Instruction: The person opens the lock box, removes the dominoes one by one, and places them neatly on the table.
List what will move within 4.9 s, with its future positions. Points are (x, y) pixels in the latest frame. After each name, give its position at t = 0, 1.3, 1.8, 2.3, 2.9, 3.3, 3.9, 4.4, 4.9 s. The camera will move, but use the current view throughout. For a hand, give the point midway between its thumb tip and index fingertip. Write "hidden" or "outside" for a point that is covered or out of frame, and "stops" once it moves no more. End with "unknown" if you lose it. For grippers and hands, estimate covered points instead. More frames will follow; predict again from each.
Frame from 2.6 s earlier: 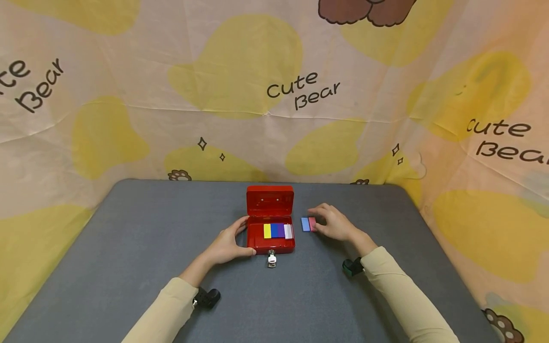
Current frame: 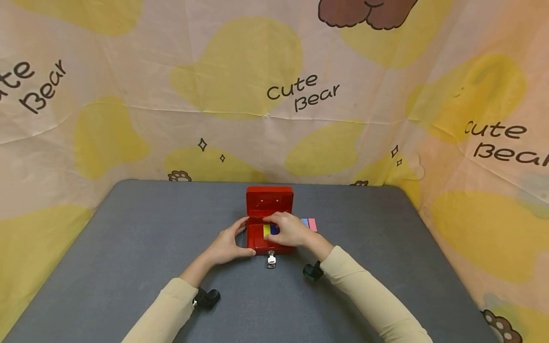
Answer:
yellow domino: (267, 231) (266, 233) (267, 234) (267, 233) (267, 231) (272, 228) (283, 224) (298, 218) (311, 217)
right hand: (261, 230) (260, 234) (260, 235) (260, 235) (261, 234) (265, 230) (277, 226) (291, 219) (305, 217)

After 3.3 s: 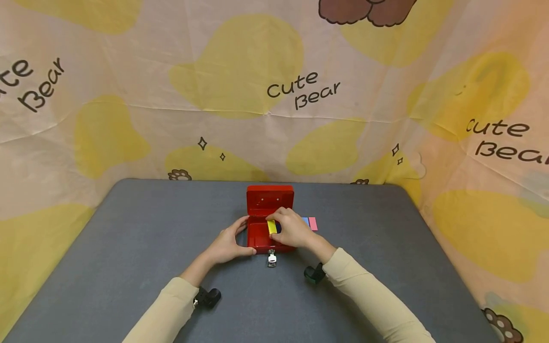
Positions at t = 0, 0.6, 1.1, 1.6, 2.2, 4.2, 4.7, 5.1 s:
yellow domino: (272, 227) (284, 222) (298, 217) (311, 215) (321, 217) (320, 223) stops
right hand: (265, 229) (277, 225) (292, 218) (306, 216) (315, 218) (314, 224) (313, 219) (308, 216)

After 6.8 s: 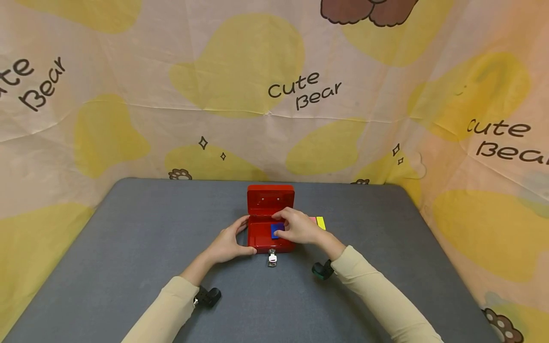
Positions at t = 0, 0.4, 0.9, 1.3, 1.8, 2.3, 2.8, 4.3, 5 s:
dark blue domino: (274, 231) (274, 231) (274, 231) (274, 231) (275, 231) (274, 231) (275, 229) (299, 219) (318, 214)
right hand: (271, 226) (269, 229) (270, 230) (269, 230) (268, 231) (268, 232) (268, 230) (294, 219) (313, 215)

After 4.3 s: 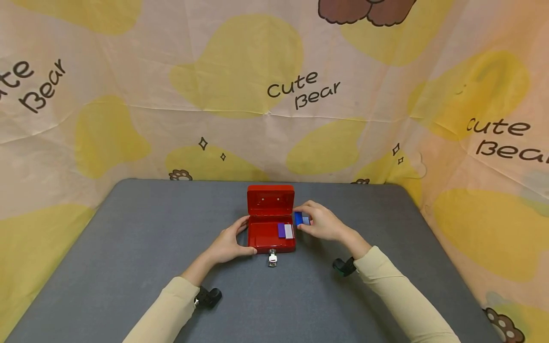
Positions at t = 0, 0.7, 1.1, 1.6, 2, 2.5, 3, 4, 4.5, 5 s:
dark blue domino: (298, 219) (318, 214) (324, 216) (327, 219) (328, 222) (328, 222) (328, 222) hidden hidden hidden
right hand: (293, 219) (312, 215) (318, 216) (322, 220) (323, 223) (322, 223) (321, 223) (308, 217) (295, 218) (286, 218)

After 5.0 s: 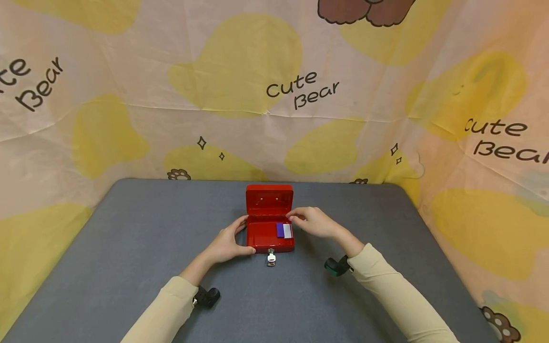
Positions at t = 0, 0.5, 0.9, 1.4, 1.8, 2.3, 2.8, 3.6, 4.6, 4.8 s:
purple domino: (280, 230) (280, 230) (280, 230) (280, 230) (277, 232) (270, 232) (269, 232) (261, 232) (252, 230) (252, 230)
white domino: (287, 231) (287, 231) (287, 231) (283, 232) (280, 233) (276, 234) (276, 233) (267, 234) (258, 233) (258, 232)
right hand: (285, 218) (277, 224) (275, 223) (270, 223) (268, 224) (266, 223) (269, 223) (262, 225) (255, 223) (255, 222)

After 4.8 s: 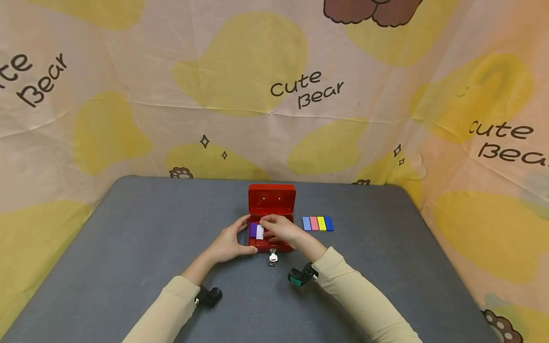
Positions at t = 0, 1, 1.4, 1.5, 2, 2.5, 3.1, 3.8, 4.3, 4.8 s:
purple domino: (253, 230) (253, 230) (253, 230) (253, 230) (253, 230) (253, 230) (253, 230) (253, 230) (257, 228) (265, 227)
right hand: (257, 222) (256, 223) (251, 228) (251, 228) (250, 229) (250, 230) (250, 231) (250, 231) (253, 229) (261, 228)

